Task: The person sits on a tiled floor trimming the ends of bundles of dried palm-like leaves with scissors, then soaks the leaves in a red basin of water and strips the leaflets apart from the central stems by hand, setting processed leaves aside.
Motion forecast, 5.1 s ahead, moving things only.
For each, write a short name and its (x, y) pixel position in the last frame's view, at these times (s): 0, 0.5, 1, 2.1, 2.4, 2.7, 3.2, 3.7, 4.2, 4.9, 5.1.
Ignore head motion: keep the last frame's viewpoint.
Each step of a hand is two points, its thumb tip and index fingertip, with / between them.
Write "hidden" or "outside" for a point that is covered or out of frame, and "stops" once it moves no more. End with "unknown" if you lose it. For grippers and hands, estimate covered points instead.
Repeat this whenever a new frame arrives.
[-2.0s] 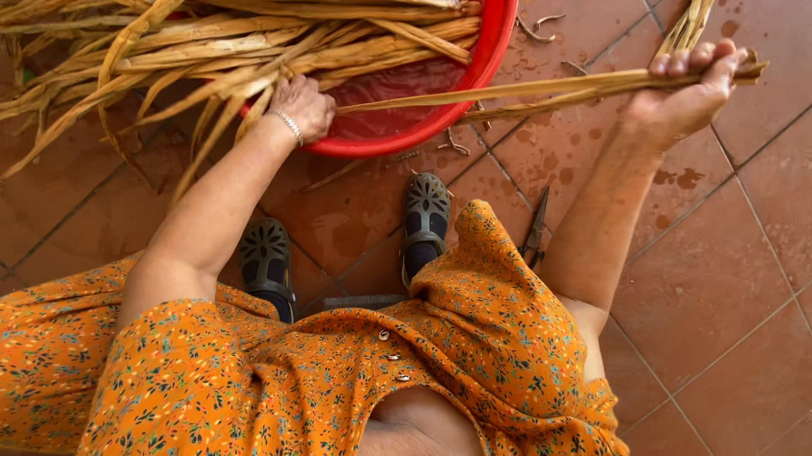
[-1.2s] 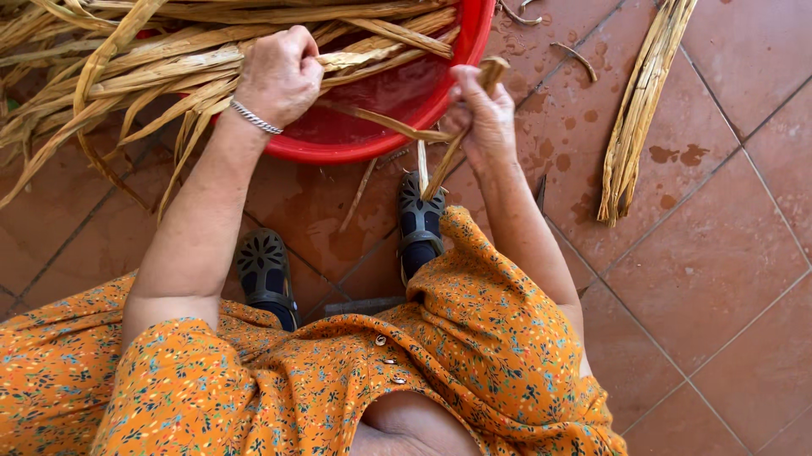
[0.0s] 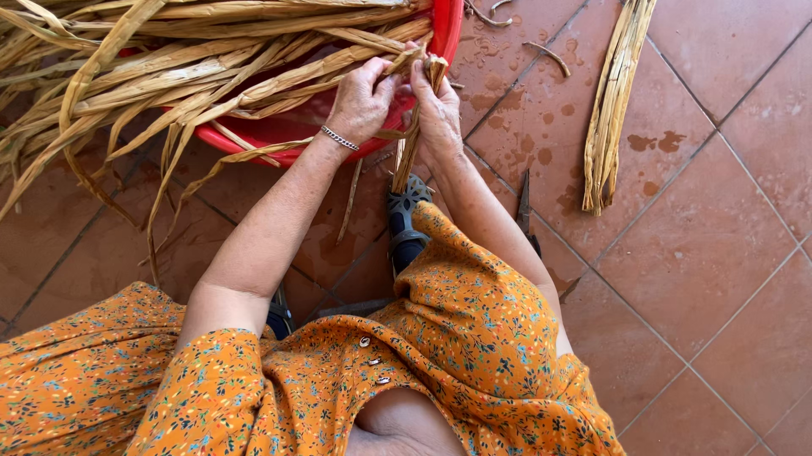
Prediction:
bundle of dried leaves: (415, 120) (426, 119) (481, 94) (539, 64) (450, 96) (442, 110) (435, 109) (436, 110) (488, 86) (536, 66) (554, 60)
left hand: (401, 75)/(404, 68) (434, 81)/(429, 93) (395, 139)/(384, 146) (316, 100)/(310, 98) (344, 71)/(347, 67) (317, 86)/(318, 76) (385, 109)/(385, 111) (449, 61)/(446, 61) (460, 104)/(450, 106) (305, 127)/(300, 127) (283, 126)/(283, 127)
right hand: (416, 67)/(407, 60) (456, 49)/(444, 51) (589, 27)/(578, 25) (649, 6)/outside (481, 49)/(470, 39) (453, 70)/(452, 59) (447, 48)/(431, 43) (465, 43)/(444, 40) (567, 39)/(557, 40) (737, 17)/(727, 14) (808, 3)/outside

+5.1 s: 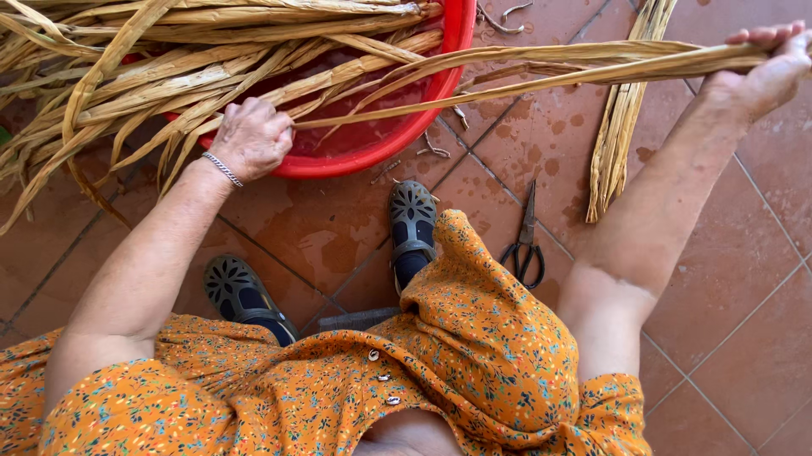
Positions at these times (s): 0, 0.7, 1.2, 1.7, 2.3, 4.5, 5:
bundle of dried leaves: (571, 68) (568, 111) (472, 107) (443, 106) (418, 116) hidden (290, 20)
left hand: (290, 130)/(290, 130) (355, 79)/(347, 75) (373, 68)/(373, 68) (443, 50)/(441, 52) (429, 67)/(421, 74) unknown
right hand: outside/(811, 8) (711, 59)/(676, 55) (502, 27)/(483, 26) (468, 46)/(449, 28) (444, 56)/(418, 48) unknown

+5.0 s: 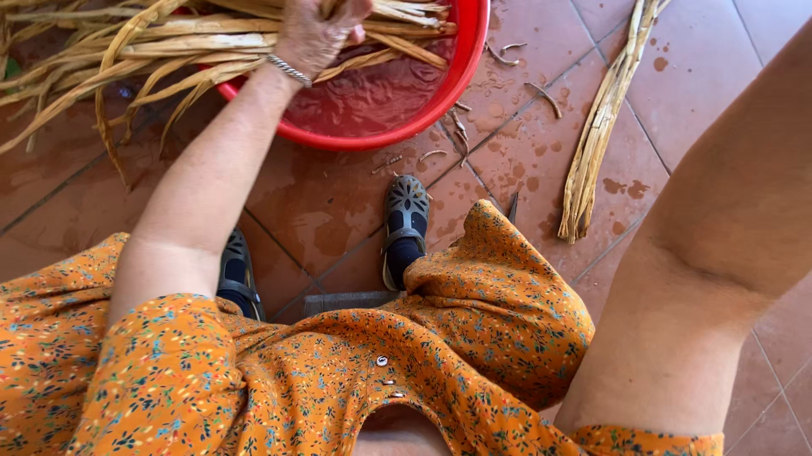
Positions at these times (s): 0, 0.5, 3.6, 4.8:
bundle of dried leaves: (337, 15) (403, 41) (684, 171) (616, 64)
left hand: (368, 3)/(368, 6) (329, 114)/(314, 105) (455, 79)/(475, 55) (364, 87)/(378, 61)

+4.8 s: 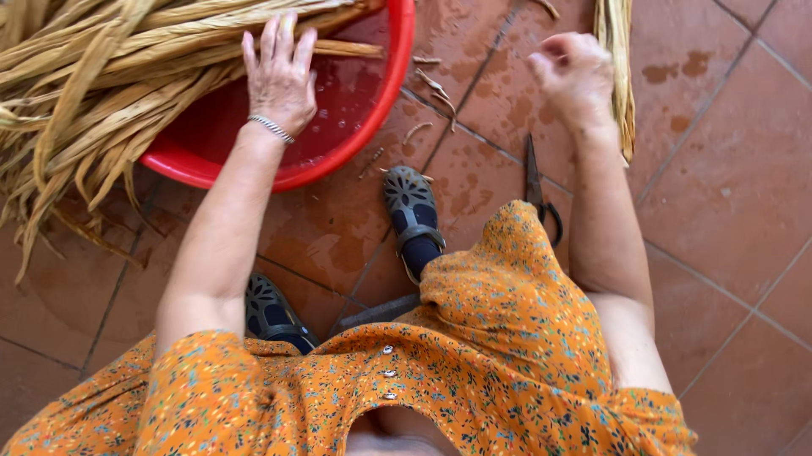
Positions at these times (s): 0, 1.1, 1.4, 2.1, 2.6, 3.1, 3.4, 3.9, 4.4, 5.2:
small bunch of dried leaves: hidden (254, 83) (267, 54) (435, 70) (467, 82) (485, 34) (426, 1) (363, 23) outside outside
left hand: (307, 70)/(305, 34) (403, 28)/(408, 17) (436, 25)/(429, 31) (417, 97)/(405, 98) (346, 125)/(333, 126) (246, 125)/(236, 117) (283, 81)/(285, 77) (307, 32)/(304, 23) outside outside
right hand: (533, 59)/(547, 47) outside outside outside outside outside outside outside outside outside

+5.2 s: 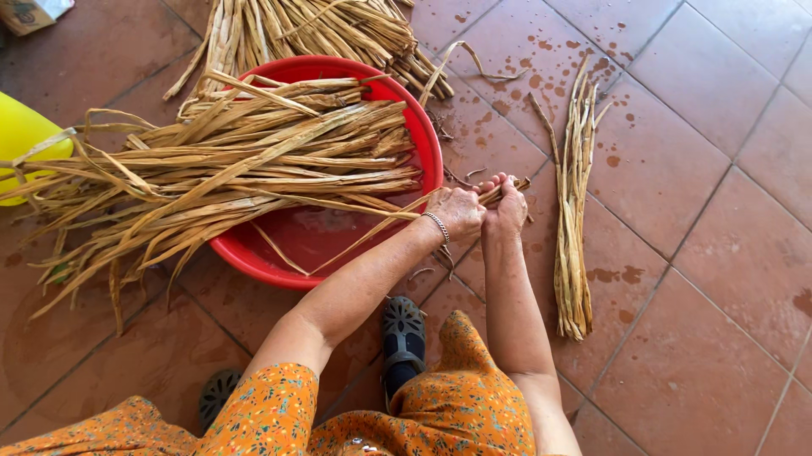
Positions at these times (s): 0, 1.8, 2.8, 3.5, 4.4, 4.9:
small bunch of dried leaves: (438, 205) (469, 217) (406, 245) (422, 243) (417, 241) (443, 219)
left hand: (481, 208)/(472, 211) (341, 251)/(352, 227) unknown

